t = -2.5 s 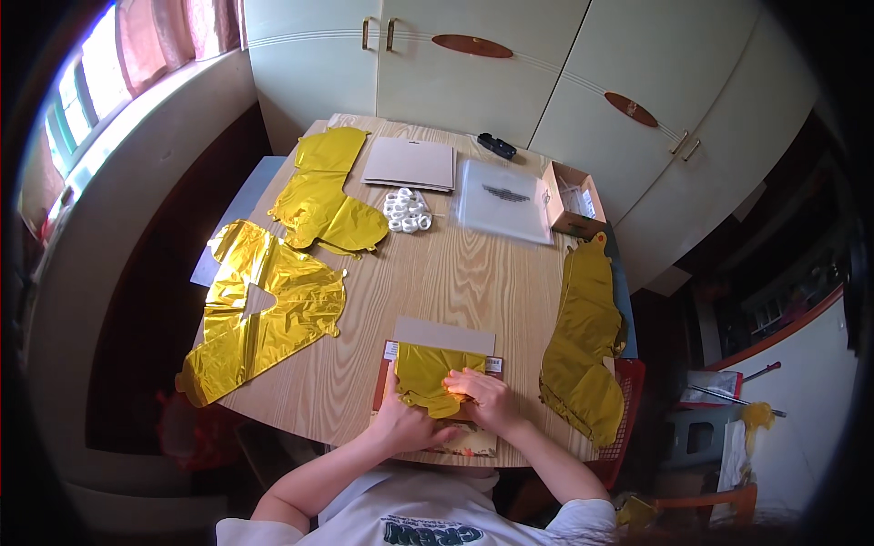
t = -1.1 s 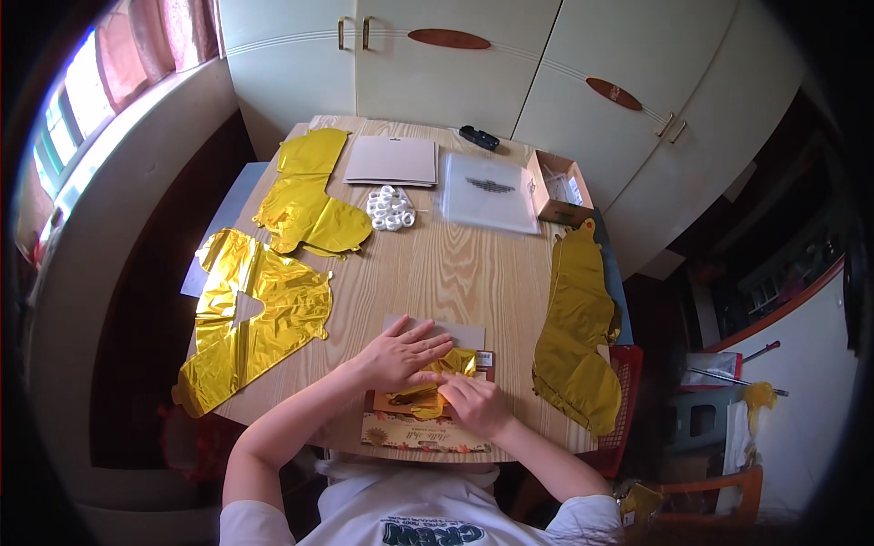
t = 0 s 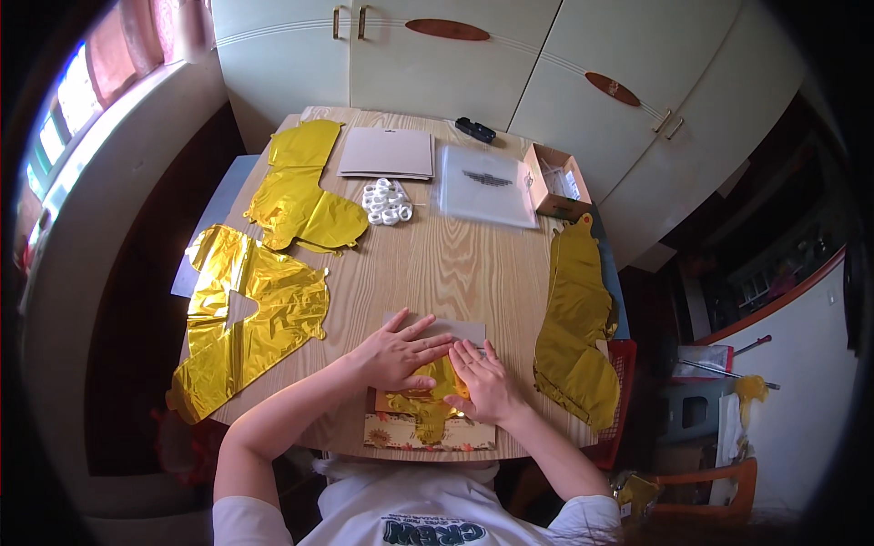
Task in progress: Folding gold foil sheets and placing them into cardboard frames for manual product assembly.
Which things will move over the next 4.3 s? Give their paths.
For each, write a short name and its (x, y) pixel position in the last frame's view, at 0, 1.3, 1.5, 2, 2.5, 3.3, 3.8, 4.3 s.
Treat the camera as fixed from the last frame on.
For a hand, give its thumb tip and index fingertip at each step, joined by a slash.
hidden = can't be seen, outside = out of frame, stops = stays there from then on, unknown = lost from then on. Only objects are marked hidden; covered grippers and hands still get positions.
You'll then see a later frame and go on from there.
folded gold foil balloon: (427, 389) (427, 386) (430, 389) (432, 408) stops
left hand: (433, 386)/(450, 344) (409, 360)/(414, 323) (440, 385)/(451, 348) (445, 421)/(446, 379) (447, 425)/(447, 383) (406, 401)/(414, 367) (407, 403)/(422, 369) (413, 406)/(426, 369)
right hand: (441, 397)/(455, 347) (458, 379)/(459, 360) (459, 382)/(460, 363) (463, 399)/(461, 378) (457, 389)/(456, 371) (453, 399)/(453, 371) (448, 404)/(448, 372) (433, 405)/(433, 374)

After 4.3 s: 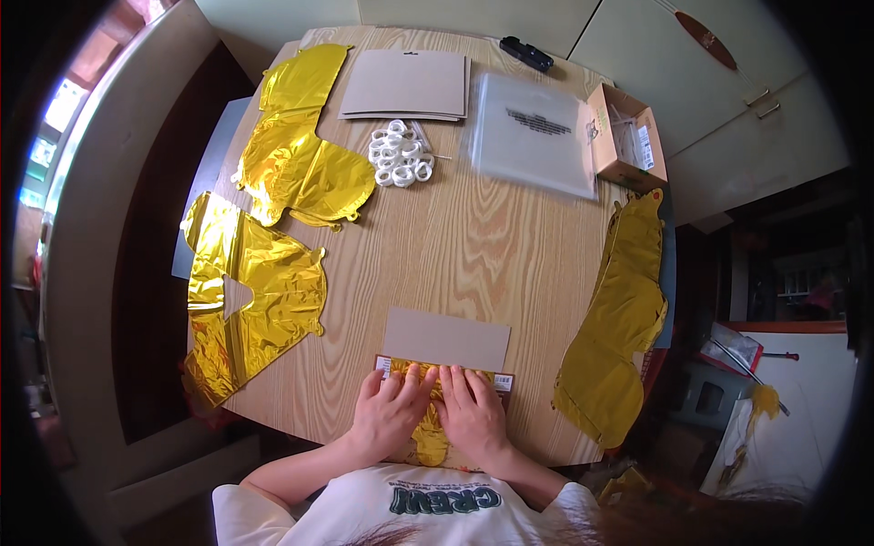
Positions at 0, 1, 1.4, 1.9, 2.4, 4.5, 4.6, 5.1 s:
left hand: (418, 403)/(435, 370) (393, 391)/(399, 356) (413, 393)/(403, 349) (453, 429)/(433, 358) (435, 415)/(429, 361) (443, 398)/(485, 366) stops
right hand: (440, 402)/(444, 371) (443, 404)/(445, 372) (442, 402)/(445, 371) (453, 403)/(464, 372) (460, 410)/(478, 374) (464, 435)/(468, 406) (466, 435)/(469, 406) (468, 415)/(471, 406)

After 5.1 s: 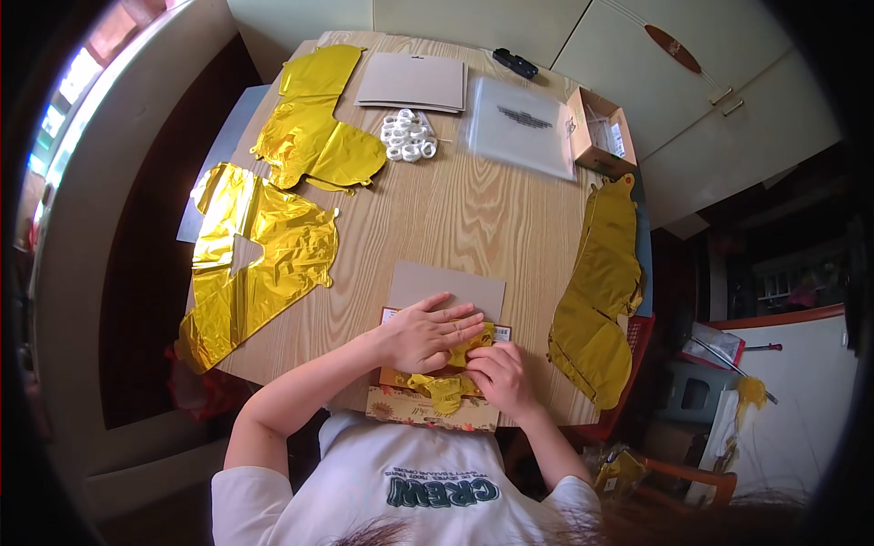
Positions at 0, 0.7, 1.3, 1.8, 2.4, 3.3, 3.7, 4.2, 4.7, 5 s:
left hand: (444, 354)/(481, 323) (449, 354)/(481, 323) (445, 377)/(480, 320) (438, 377)/(481, 323) (437, 382)/(479, 326) (453, 361)/(478, 315) (452, 361)/(480, 313) (452, 355)/(479, 311) stops
right hand: (467, 374)/(470, 362) (435, 395)/(450, 360) (464, 369)/(480, 342) (458, 360)/(487, 331) (466, 372)/(468, 348) (457, 354)/(457, 347) (444, 362)/(453, 364) (426, 384)/(433, 363) (420, 393)/(433, 364) (430, 404)/(432, 373)

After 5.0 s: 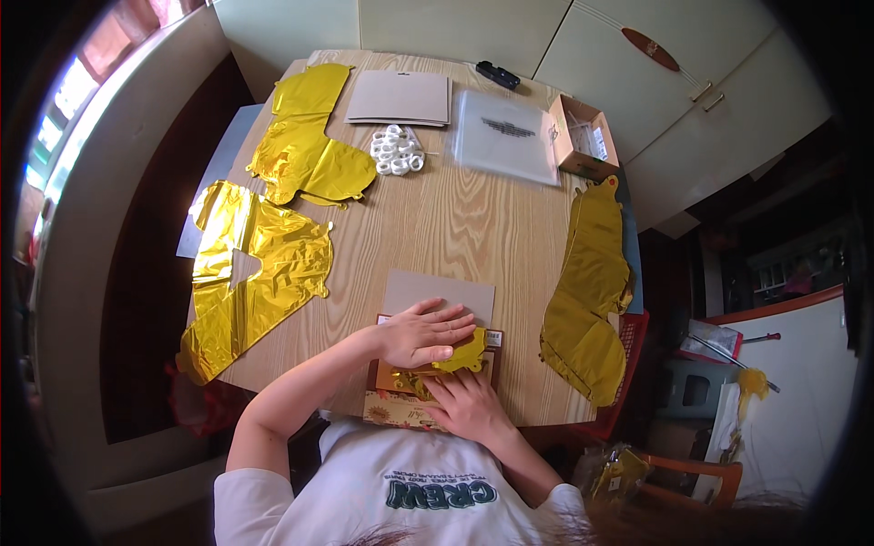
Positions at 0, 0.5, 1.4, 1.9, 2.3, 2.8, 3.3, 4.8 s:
left hand: (450, 357)/(473, 329) (449, 363)/(474, 341) (449, 418)/(470, 369) (451, 432)/(450, 388) (444, 436)/(452, 393) (448, 368)/(452, 321) (426, 381)/(425, 334) (473, 383)/(458, 318)
right hand: (427, 408)/(427, 377) (441, 434)/(439, 415) (447, 435)/(445, 420) (438, 378)/(438, 341) (441, 378)/(434, 349) (440, 379)/(438, 359) (444, 374)/(453, 342) (450, 370)/(456, 346)

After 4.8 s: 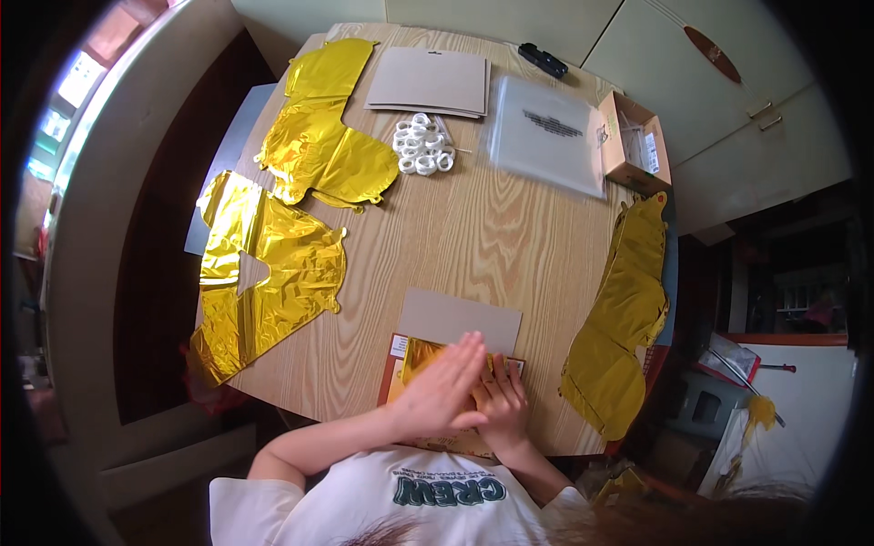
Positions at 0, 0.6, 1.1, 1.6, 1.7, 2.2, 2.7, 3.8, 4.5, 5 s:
printed FALL packaging card: (451, 397) (451, 397) (451, 397) (451, 397) (451, 397) (451, 397) (448, 405) (570, 352) stops
left hand: (485, 416)/(478, 345) (466, 392)/(431, 328) (453, 415)/(420, 351) (424, 424)/(401, 365) (415, 414)/(403, 364) (468, 381)/(496, 349) (467, 386)/(496, 355) (463, 395)/(495, 375) (462, 403)/(494, 388) (449, 401)/(455, 337)
right hand: (464, 391)/(473, 367) (455, 395)/(473, 368) (455, 396)/(484, 359) (454, 398)/(496, 353) (455, 397)/(497, 352) (460, 398)/(503, 359) (450, 451)/(448, 438) (566, 399)/(560, 387) (493, 368)/(496, 358) (489, 370)/(499, 355)

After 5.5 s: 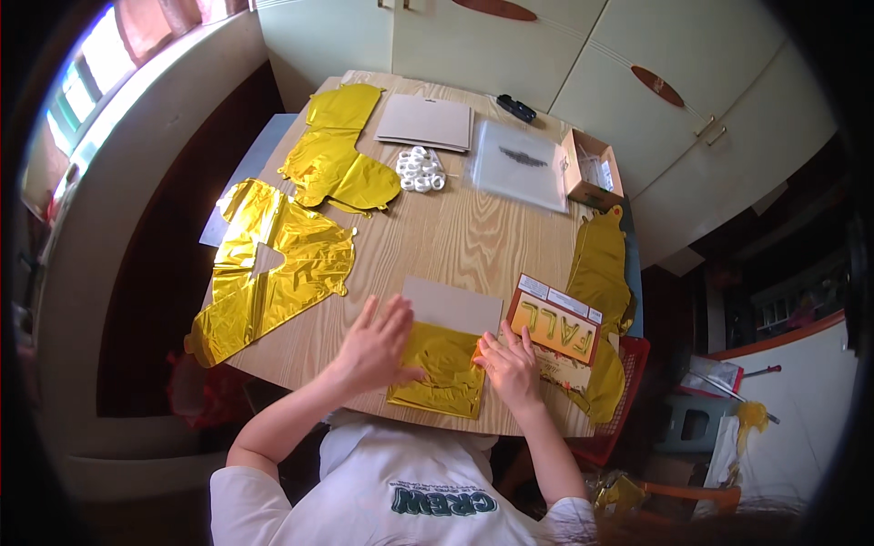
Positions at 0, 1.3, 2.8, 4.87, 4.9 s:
folded gold foil balloon: (440, 369) (340, 326) (380, 306) (437, 320) (436, 321)
printed FALL packaging card: (549, 333) (531, 362) (547, 320) (440, 320) (439, 321)
left hand: (424, 378)/(412, 314) (303, 326)/(329, 320) (343, 304)/(369, 298) (414, 315)/(426, 315) (412, 318)/(424, 316)
right hand: (476, 358)/(484, 342) (502, 439)/(504, 411) (532, 365)/(519, 322) (451, 322)/(454, 281) (451, 323)/(453, 281)

